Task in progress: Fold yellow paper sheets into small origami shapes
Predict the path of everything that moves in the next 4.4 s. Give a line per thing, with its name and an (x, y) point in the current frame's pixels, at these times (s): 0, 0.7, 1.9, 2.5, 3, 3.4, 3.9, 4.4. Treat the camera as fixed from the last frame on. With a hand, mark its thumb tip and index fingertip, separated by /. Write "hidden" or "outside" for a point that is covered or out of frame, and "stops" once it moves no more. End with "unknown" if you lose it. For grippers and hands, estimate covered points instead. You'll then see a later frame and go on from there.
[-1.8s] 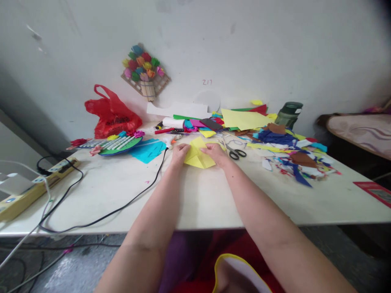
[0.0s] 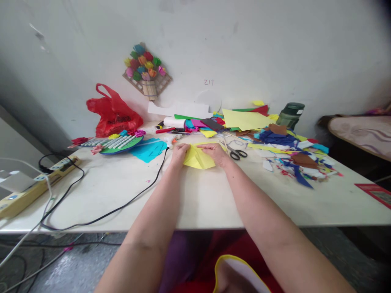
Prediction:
folded yellow origami paper: (199, 157) (198, 157) (199, 158) (200, 160) (201, 160) (199, 157) (201, 160) (198, 149)
left hand: (190, 146)/(187, 150) (190, 146)/(185, 151) (195, 146)/(191, 150) (199, 149)/(194, 151) (197, 148)/(193, 153) (193, 144)/(188, 150) (197, 148)/(193, 151) (190, 142)/(186, 147)
right hand: (202, 150)/(196, 147) (205, 150)/(198, 152) (200, 149)/(199, 149) (200, 151)/(201, 153) (200, 151)/(201, 153) (206, 140)/(204, 149) (202, 150)/(207, 154) (211, 137)/(204, 145)

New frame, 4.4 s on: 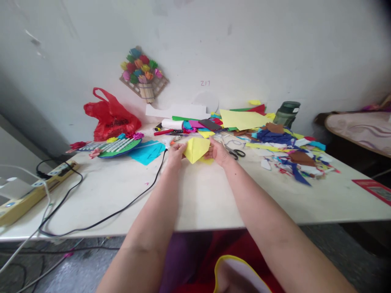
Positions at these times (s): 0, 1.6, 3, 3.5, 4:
right hand: (208, 137)/(202, 146) (202, 149)/(204, 152) (203, 149)/(199, 146) (205, 146)/(199, 147) (201, 149)/(199, 147)

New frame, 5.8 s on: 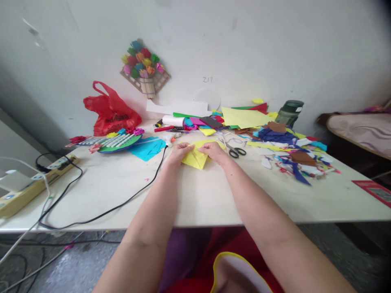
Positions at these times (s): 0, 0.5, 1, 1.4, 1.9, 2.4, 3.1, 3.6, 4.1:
right hand: (197, 150)/(201, 153) (201, 142)/(202, 151) (199, 147)/(203, 151) (202, 141)/(202, 150) (198, 149)/(203, 154) (197, 151)/(204, 155) stops

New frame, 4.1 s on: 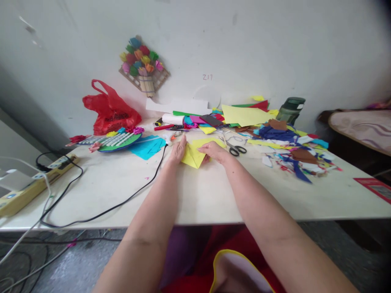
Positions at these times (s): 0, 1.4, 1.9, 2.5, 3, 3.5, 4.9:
folded yellow origami paper: (194, 156) (198, 146) (198, 149) stops
left hand: (187, 137)/(187, 148) (193, 145)/(193, 140) (195, 149)/(195, 139) (194, 148)/(193, 148) (194, 147)/(193, 148) (192, 147)/(195, 145) (190, 146)/(192, 144)
right hand: (196, 150)/(199, 154) (202, 141)/(201, 136) (203, 144)/(202, 144) (202, 146)/(202, 147) (203, 148)/(200, 147) (204, 148)/(199, 146) (201, 144)/(200, 146)

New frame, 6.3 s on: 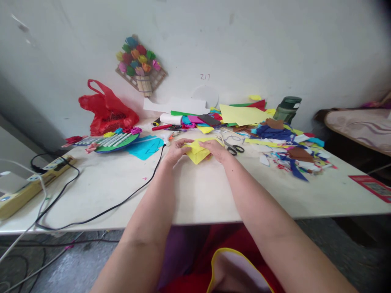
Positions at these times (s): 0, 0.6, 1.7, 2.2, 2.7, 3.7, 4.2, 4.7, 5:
left hand: (192, 149)/(194, 142) (189, 146)/(193, 144) (189, 150)/(192, 147) (190, 149)/(192, 148) (191, 148)/(193, 148) (191, 147)/(194, 147) (188, 146)/(191, 149) (193, 147)/(190, 151) (194, 150)/(190, 153)
right hand: (198, 142)/(199, 149) (197, 149)/(201, 151) stops

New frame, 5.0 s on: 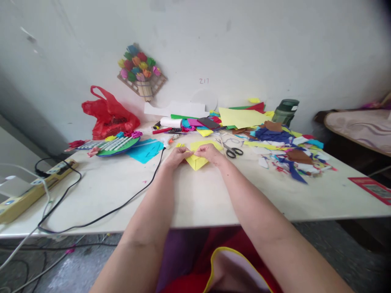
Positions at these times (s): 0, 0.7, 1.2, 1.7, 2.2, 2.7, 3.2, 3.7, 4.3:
folded yellow origami paper: (196, 160) (194, 156) (191, 152) (190, 154) (192, 153) (191, 148) (192, 148) stops
right hand: (195, 154)/(198, 156) (195, 153)/(199, 155) (194, 147)/(196, 153) (192, 150)/(195, 156) (192, 149)/(196, 154) (193, 144)/(200, 151) (195, 145)/(199, 149) (194, 150)/(199, 153) (202, 140)/(197, 152)

